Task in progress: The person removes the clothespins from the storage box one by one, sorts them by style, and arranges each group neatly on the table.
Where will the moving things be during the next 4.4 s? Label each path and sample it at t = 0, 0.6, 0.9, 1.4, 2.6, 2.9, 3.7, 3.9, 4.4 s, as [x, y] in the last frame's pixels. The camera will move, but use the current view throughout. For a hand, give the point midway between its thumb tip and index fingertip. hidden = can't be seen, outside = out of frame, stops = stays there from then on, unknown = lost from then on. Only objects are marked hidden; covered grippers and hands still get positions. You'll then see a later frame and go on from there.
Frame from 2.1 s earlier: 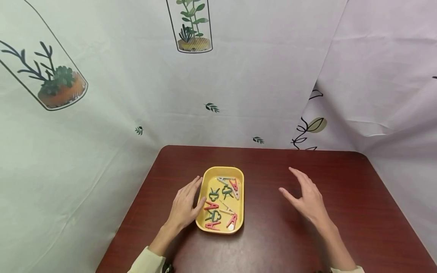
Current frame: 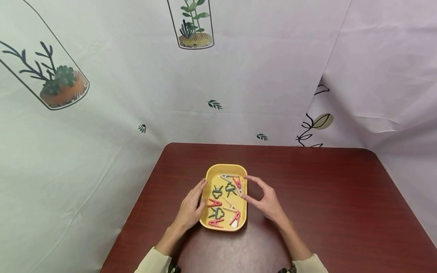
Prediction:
right hand: [242, 189] [232, 195] [230, 196] [228, 197] [222, 196] [221, 196] [220, 200] [219, 200] [217, 197]

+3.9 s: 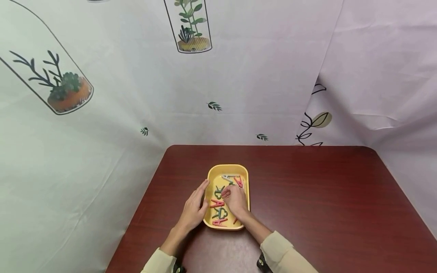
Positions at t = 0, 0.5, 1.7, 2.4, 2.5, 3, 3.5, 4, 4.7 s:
cream clothespin: hidden hidden [233, 191] [245, 186] [247, 185] [252, 182] [256, 180] [267, 176] [276, 179]
right hand: [220, 199] [218, 196] [225, 185] [242, 175] [246, 175] [258, 175] [266, 180] [277, 180] [285, 184]

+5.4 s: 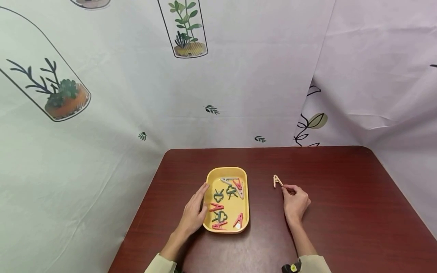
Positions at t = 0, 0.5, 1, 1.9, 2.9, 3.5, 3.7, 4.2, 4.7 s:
right hand: [283, 188] [281, 189] [280, 190] [279, 190] [282, 176] [268, 167] [262, 164] [246, 164] [234, 166]

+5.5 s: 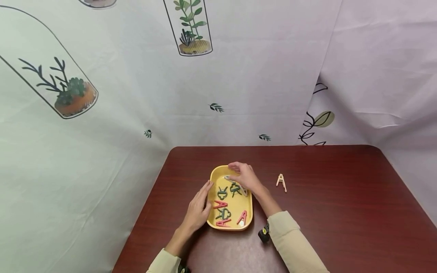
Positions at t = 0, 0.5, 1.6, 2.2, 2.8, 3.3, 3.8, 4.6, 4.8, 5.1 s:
right hand: [225, 173] [223, 174] [223, 180] [219, 175] [217, 173] stops

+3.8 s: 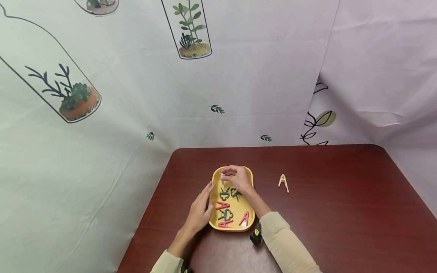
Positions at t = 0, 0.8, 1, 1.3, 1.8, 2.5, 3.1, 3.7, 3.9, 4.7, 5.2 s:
light grey clothespin: [223, 177] [222, 177] [222, 177] [222, 176] [226, 170] [237, 162] [257, 163] [274, 171] [278, 175] [284, 196] [284, 201]
right hand: [218, 177] [217, 176] [217, 175] [218, 174] [221, 168] [234, 159] [256, 157] [273, 165] [277, 169] [283, 188] [281, 194]

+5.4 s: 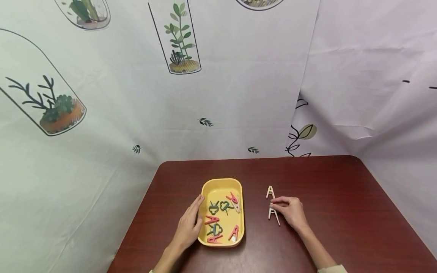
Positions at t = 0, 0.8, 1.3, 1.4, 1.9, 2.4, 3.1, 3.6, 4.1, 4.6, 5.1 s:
right hand: [269, 206] [270, 207] [271, 206] [271, 206] [274, 211] [277, 215] [280, 217] [282, 213] [275, 203] [258, 191] [237, 190]

